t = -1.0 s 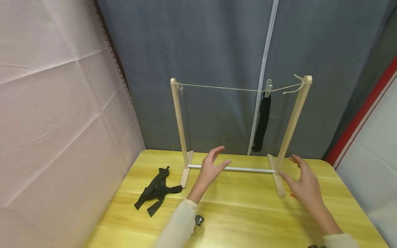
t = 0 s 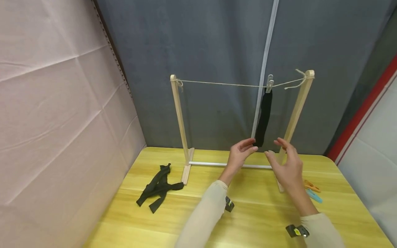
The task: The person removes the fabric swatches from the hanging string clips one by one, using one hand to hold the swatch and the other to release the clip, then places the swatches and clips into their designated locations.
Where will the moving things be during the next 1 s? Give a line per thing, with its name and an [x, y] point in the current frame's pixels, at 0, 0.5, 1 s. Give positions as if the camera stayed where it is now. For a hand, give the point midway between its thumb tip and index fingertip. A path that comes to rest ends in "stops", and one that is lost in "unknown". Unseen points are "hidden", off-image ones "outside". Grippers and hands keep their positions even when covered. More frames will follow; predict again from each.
left hand: [257, 144] [262, 144] [265, 145]
right hand: [274, 147] [272, 139] [276, 101]

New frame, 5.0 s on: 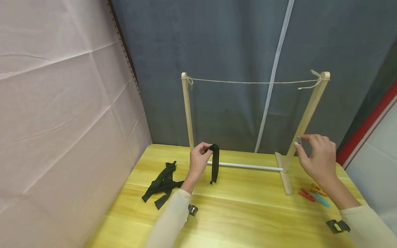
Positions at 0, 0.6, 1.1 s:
black fabric strip: [216, 157] [191, 154] [181, 153]
grey translucent clothespin: [299, 141] [317, 159] [326, 173]
left hand: [214, 149] [187, 147] [174, 145]
right hand: [300, 142] [317, 161] [325, 175]

